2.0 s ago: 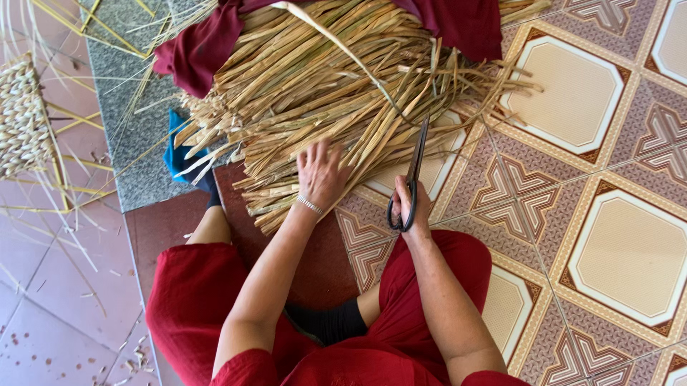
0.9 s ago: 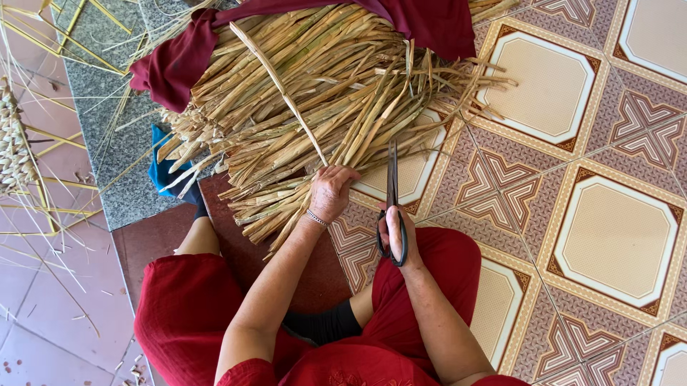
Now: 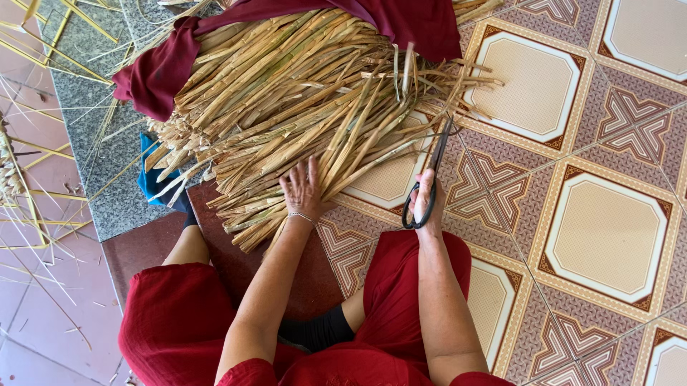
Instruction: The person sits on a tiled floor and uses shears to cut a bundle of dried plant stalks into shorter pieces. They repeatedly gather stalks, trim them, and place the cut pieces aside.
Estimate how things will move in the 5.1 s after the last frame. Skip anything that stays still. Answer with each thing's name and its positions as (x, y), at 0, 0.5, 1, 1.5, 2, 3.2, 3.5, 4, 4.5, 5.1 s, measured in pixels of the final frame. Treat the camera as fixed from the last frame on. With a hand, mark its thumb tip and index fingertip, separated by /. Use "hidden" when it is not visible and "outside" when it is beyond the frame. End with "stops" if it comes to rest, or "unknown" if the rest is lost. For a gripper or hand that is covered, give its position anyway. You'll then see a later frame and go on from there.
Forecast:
large black-handled shears: (430, 177) (401, 193) (406, 195) (424, 192) (431, 188) (458, 190) (454, 190) (437, 189) (398, 195) (423, 190)
small bunch of dried stalks: (313, 169) (279, 203) (285, 203) stops
thin dried stalk: hidden hidden hidden (341, 177) (342, 173) (343, 186) (348, 184) (350, 176) (347, 170) (352, 188)
left hand: (337, 209)/(310, 153) (273, 216)/(284, 193) (372, 187)/(358, 158) (365, 168)/(363, 167) (363, 169)/(359, 168) (365, 191)/(362, 189) (365, 197)/(364, 186) (371, 176)/(369, 173) (365, 167)/(362, 165) (374, 187)/(374, 187)
right hand: (430, 172)/(415, 179) (397, 194)/(394, 202) (397, 200)/(400, 205) (428, 192)/(407, 196) (439, 189)/(417, 187) (467, 191)/(440, 185) (460, 190)/(435, 186) (439, 195)/(422, 188) (392, 201)/(397, 198) (426, 192)/(407, 199)

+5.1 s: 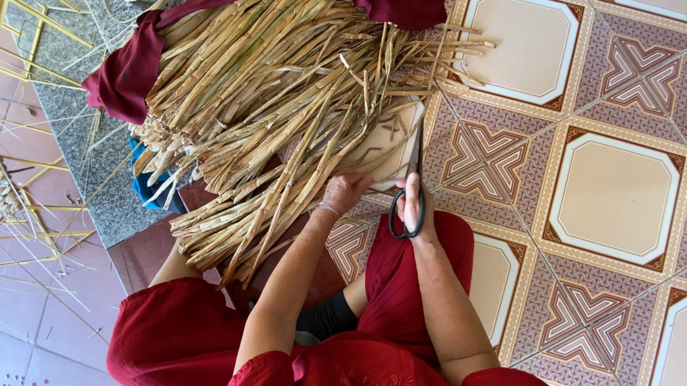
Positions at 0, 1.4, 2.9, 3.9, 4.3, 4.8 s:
large black-handled shears: (414, 177) (383, 190) (391, 185) (456, 180) (434, 179) (408, 172)
pale crooked dried stalk: hidden hidden hidden (360, 172) (373, 156) (350, 150)
left hand: (366, 176)/(366, 177) (354, 152)/(351, 150) (357, 161)/(353, 159) (381, 179)/(377, 164) (375, 165)/(374, 167) (358, 161)/(362, 162)
right hand: (416, 179)/(399, 187) (378, 196)/(375, 197) (391, 192)/(381, 193) (468, 181)/(438, 174) (441, 176)/(417, 175) (410, 176)/(396, 176)

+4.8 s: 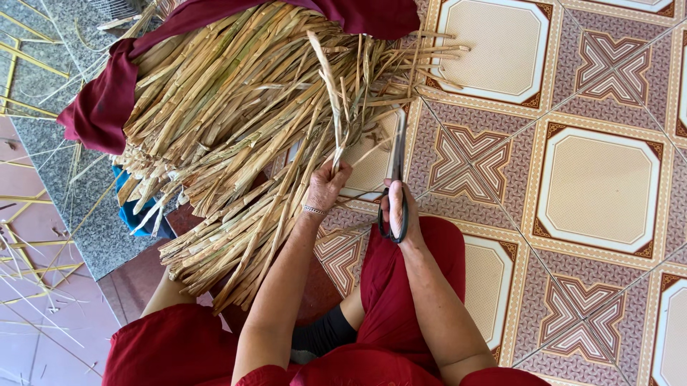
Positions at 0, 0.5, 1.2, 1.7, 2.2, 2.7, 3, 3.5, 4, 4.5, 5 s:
large black-handled shears: (396, 179) (420, 167) (438, 158) (439, 164) (368, 188) (377, 187) (394, 187) (404, 179) (370, 201) (358, 184) (355, 202)
pale crooked dried stalk: (337, 161) (361, 165) (366, 176) hidden hidden hidden hidden hidden hidden hidden hidden
dried stalk with a bent end: hidden hidden hidden hidden hidden hidden hidden (315, 151) (310, 160) (289, 200) (285, 209)
left hand: (346, 171)/(350, 171) (362, 171)/(359, 163) (373, 183)/(367, 166) (371, 183)/(365, 170) (299, 173)/(294, 169) (349, 170)/(347, 166) (370, 171)/(367, 166) (330, 149)/(323, 142) (315, 159)/(314, 153) (289, 204)/(292, 197) (284, 213)/(293, 207)
right hand: (398, 184)/(385, 183) (415, 174)/(412, 164) (425, 162)/(432, 160) (431, 172)/(422, 165) (367, 193)/(357, 192) (373, 197)/(370, 192) (391, 193)/(382, 199) (403, 183)/(390, 182) (376, 203)/(361, 201) (372, 175)/(343, 185) (369, 188)/(341, 206)

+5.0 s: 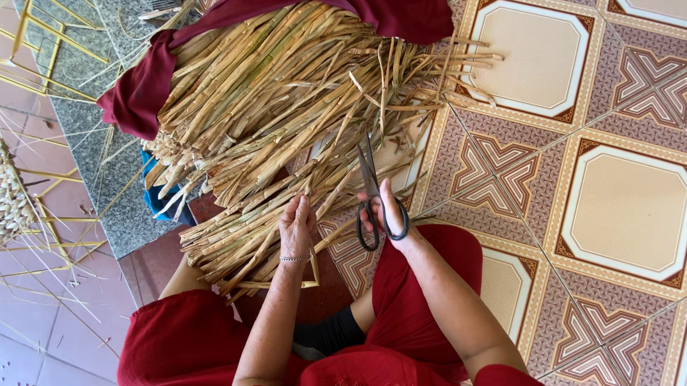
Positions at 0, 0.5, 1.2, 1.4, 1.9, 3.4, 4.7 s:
large black-handled shears: (375, 194) (389, 176) (469, 162) (453, 158) (431, 163) (420, 185) (436, 170)
dried stalk with a bent end: (306, 194) (308, 209) (357, 201) hidden hidden hidden hidden
few dried stalks with frayed tips: hidden hidden hidden (352, 155) (353, 151) (333, 157) (362, 189)
left hand: (304, 198)/(313, 193) (306, 211)/(316, 209) (376, 199)/(378, 192) (377, 164)/(369, 146) (364, 156)/(358, 147) (345, 152)/(348, 145) (371, 199)/(378, 191)
right hand: (390, 182)/(359, 198) (391, 183)/(378, 173) (469, 161)/(450, 164) (451, 163)/(435, 162) (428, 171)/(420, 163) (425, 191)/(407, 185) (447, 183)/(426, 160)

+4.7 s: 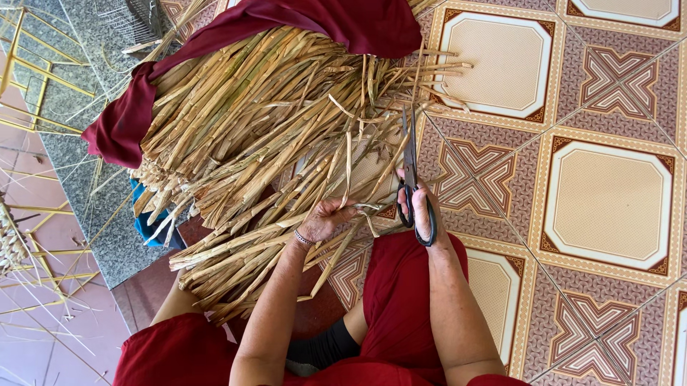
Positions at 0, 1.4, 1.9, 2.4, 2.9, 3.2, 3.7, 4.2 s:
large black-handled shears: (411, 180) (423, 184) (410, 183) (412, 185) (443, 186) (398, 191) (389, 181) (399, 179)
left hand: (353, 213)/(360, 204) (350, 197)/(360, 192) (354, 203)/(363, 200) (340, 201)/(347, 199) (375, 202)/(376, 189) (374, 208)/(385, 195) (338, 164)/(341, 160) (351, 188)/(352, 181)
right hand: (421, 192)/(402, 171) (431, 199)/(409, 175) (417, 194)/(401, 178) (424, 198)/(400, 177) (449, 195)/(426, 183) (401, 186)/(385, 200) (394, 183)/(380, 188) (405, 181)/(386, 190)

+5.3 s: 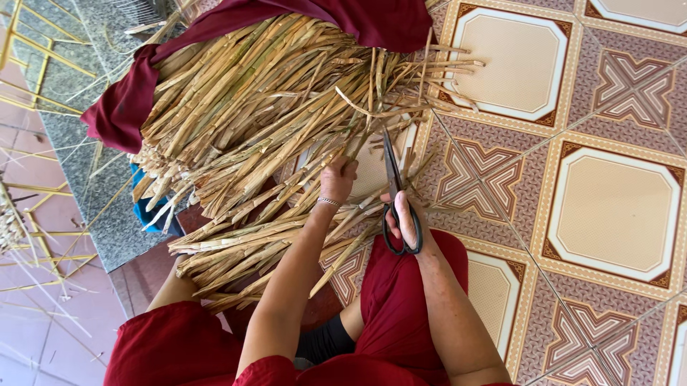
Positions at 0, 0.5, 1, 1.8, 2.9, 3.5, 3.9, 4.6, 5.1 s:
large black-handled shears: (396, 193) (388, 195) (369, 215) (379, 207) (425, 195) (388, 199) (405, 192) stops
small bunch of dried stalks: (277, 239) (277, 239) (277, 239) (277, 239) (277, 239) (277, 239) (277, 239) (281, 252) (280, 253)
slender tan dried stalk: (342, 159) (330, 174) (316, 176) (336, 188) hidden hidden hidden hidden hidden
left hand: (356, 164)/(356, 165) (331, 177)/(333, 171) (320, 181)/(323, 169) (350, 191)/(350, 176) (345, 188)/(339, 179) (322, 195)/(329, 194) (326, 201)/(333, 202) (376, 226)/(369, 206) (371, 183)/(356, 161)
right hand: (403, 193)/(383, 200) (398, 200)/(382, 190) (381, 226)/(360, 212) (377, 216)/(369, 213) (435, 198)/(409, 194) (401, 204)/(377, 197) (411, 201)/(392, 191) (418, 195)/(394, 195) (414, 186)/(392, 189)

